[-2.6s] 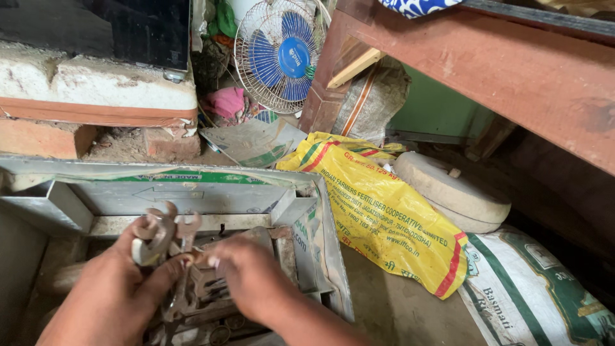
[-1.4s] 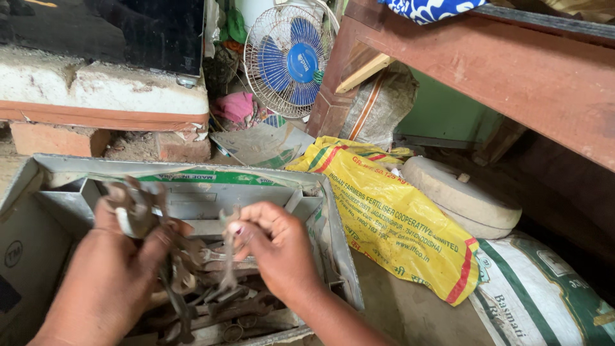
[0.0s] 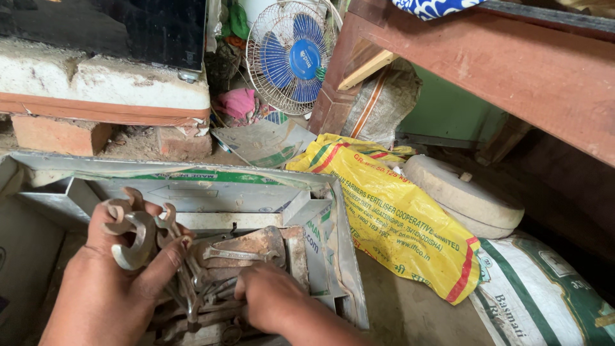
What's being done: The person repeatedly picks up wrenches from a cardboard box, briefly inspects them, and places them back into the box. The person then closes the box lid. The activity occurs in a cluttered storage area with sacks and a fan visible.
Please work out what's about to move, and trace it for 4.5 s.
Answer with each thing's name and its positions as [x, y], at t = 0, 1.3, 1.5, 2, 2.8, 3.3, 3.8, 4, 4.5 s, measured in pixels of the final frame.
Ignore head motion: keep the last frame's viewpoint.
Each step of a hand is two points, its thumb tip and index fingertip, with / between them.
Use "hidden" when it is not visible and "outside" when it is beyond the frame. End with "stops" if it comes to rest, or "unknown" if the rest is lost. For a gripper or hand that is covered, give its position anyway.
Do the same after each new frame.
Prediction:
bunch of metal wrenches: [163, 252] [102, 209] [142, 216] [164, 241] [147, 240] [122, 258] [130, 271] [126, 275] [123, 274]
long rusty open-ended wrench: hidden [234, 197] [201, 196] [197, 216] [175, 233] [141, 239] [145, 250] [144, 253] [133, 260]
left hand: [177, 245]/[150, 209] [100, 180]/[80, 181] [160, 202]/[138, 181] [180, 227]/[153, 198] [158, 222]/[159, 215] [127, 233]/[120, 232] [138, 240]/[113, 238] [137, 249]/[127, 248] [121, 256]/[119, 246]
right hand: [253, 308]/[242, 298] [252, 211]/[253, 206] [237, 215]/[231, 205] [233, 239]/[217, 218] [227, 231]/[205, 220] [246, 301]/[231, 303] [253, 306]/[242, 300] [257, 308]/[254, 307] [257, 307]/[257, 305]

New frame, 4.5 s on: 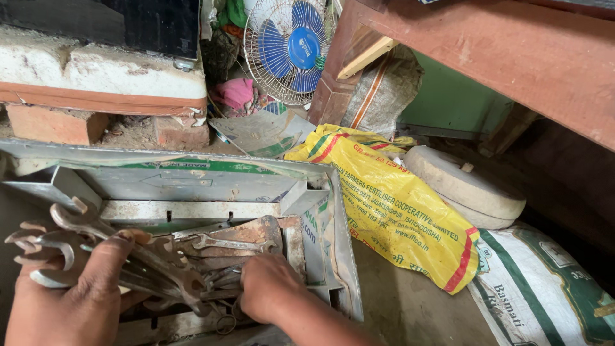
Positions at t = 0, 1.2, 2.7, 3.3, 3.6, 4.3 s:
bunch of metal wrenches: [120, 261] [92, 267] [110, 252] [127, 264] [129, 262] [129, 270]
long rusty open-ended wrench: [130, 248] [97, 249] [125, 235] [145, 244] [147, 244] [148, 255]
small silver wrench: [234, 245] [234, 245] hidden hidden hidden [204, 210]
left hand: [118, 243]/[116, 234] [72, 231]/[77, 233] [101, 219]/[101, 218] [121, 228]/[110, 219] [129, 220]/[120, 212] [141, 228]/[139, 222]
right hand: [256, 296]/[256, 294] [232, 256]/[239, 252] [263, 274]/[223, 244] [251, 286]/[240, 276] [232, 292]/[235, 290] [204, 209]/[185, 202]

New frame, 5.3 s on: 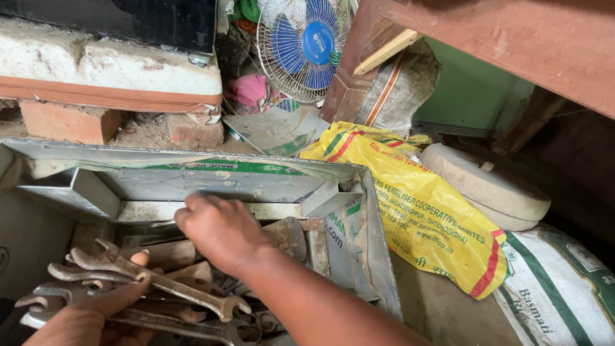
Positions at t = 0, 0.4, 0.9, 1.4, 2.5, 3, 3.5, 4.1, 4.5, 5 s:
bunch of metal wrenches: [139, 306] [139, 294] [130, 280] [152, 272] [133, 270] [126, 274] [122, 275] [123, 266] [124, 273] [131, 271]
long rusty open-ended wrench: [160, 283] [162, 280] [141, 260] [164, 254] [147, 256] [143, 258] [143, 258] [141, 244] [140, 239] [206, 227]
small silver wrench: [183, 223] [197, 230] [199, 225] [205, 230] hidden hidden hidden hidden hidden hidden
left hand: [144, 254]/[147, 248] [140, 248]/[146, 244] [136, 235]/[145, 233] [146, 242]/[157, 242] [125, 252]/[138, 257] [125, 251]/[140, 257] [119, 254]/[135, 262] [128, 242]/[141, 248] [116, 231]/[131, 240] [123, 233]/[135, 236]
right hand: [200, 228]/[193, 222] [209, 227]/[203, 231] [217, 229]/[215, 231] [236, 238]/[204, 226] [187, 254]/[184, 243] [217, 219]/[200, 223] [217, 224]/[213, 228] [206, 225]/[205, 229] [165, 228]/[160, 225] [209, 221]/[202, 218]

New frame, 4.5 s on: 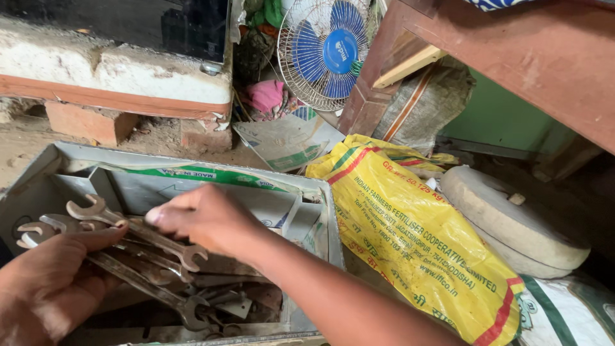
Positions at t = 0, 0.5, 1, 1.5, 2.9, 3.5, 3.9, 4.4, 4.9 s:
bunch of metal wrenches: [120, 261] [128, 259] [126, 258] [128, 258] [134, 256] [134, 256] [130, 256] [141, 255] [137, 259]
long rusty open-ended wrench: [137, 232] [202, 224] [194, 222] [181, 222] hidden hidden hidden hidden hidden
large shiny open-ended wrench: [125, 276] [134, 276] [126, 273] [126, 273] [140, 270] [135, 270] [131, 270] stops
left hand: [117, 222]/[131, 231] [124, 223]/[136, 226] [124, 224]/[139, 227] [126, 225]/[138, 225] [121, 226]/[131, 224] [131, 221]/[135, 224] [116, 223]/[120, 219] [127, 227]/[134, 220] [123, 225]/[131, 219]
right hand: [160, 223]/[158, 219] [205, 218]/[199, 216] [224, 226]/[198, 215] [196, 223]/[188, 213] [179, 218]/[182, 215] [166, 247]/[168, 234] [200, 215]/[201, 210] [208, 218]/[206, 220] [215, 222]/[209, 222]

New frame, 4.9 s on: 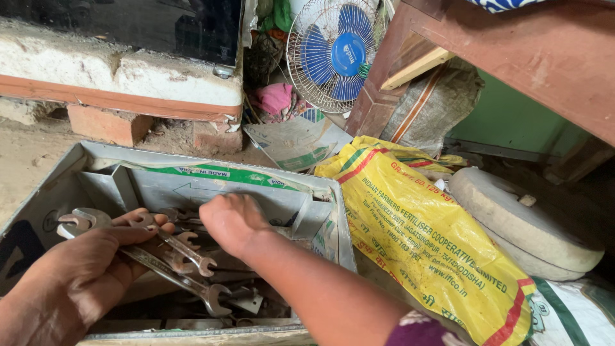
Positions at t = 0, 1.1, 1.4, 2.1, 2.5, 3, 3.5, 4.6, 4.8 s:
large shiny open-ended wrench: [149, 261] [162, 257] [161, 260] [162, 264] [166, 262] [160, 271] [157, 265] [152, 260] [151, 258]
left hand: [142, 222]/[149, 217] [155, 222]/[149, 212] [150, 228]/[159, 219] [148, 228]/[154, 218] [155, 222]/[162, 215] [151, 231]/[156, 224] [145, 223]/[153, 224] [125, 214]/[143, 221] [129, 212]/[150, 223]
right hand: [227, 222]/[221, 222] [219, 207]/[214, 204] [224, 208]/[212, 207] [195, 217]/[193, 209] [182, 240]/[182, 231] [228, 214]/[221, 210] [240, 222]/[232, 222] [227, 222]/[224, 222] [223, 218]/[217, 216]

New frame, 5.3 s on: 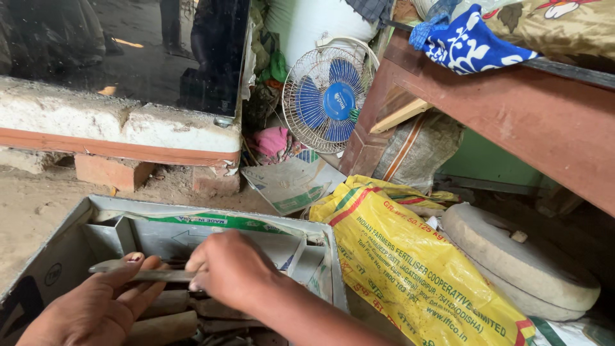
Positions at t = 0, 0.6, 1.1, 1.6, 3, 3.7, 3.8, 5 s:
grey open toolbox: [187, 288] [187, 288] [187, 288] [179, 289] [138, 275] [193, 225] [193, 225] hidden
large shiny open-ended wrench: [168, 276] [194, 272] [195, 277] [200, 279] [200, 279] hidden hidden hidden
left hand: [128, 259]/[139, 265] [137, 261]/[134, 244] [175, 269]/[179, 238] [71, 285]/[76, 288] [34, 252]/[37, 255] [269, 180]/[276, 166] [274, 186]/[278, 174] [287, 188]/[262, 187]
right hand: [195, 282]/[190, 271] [224, 265]/[202, 264] [211, 274]/[209, 270] [293, 285]/[274, 263] [300, 218]/[268, 209] [333, 189]/[325, 177] [329, 189]/[322, 179] [295, 194]/[301, 195]

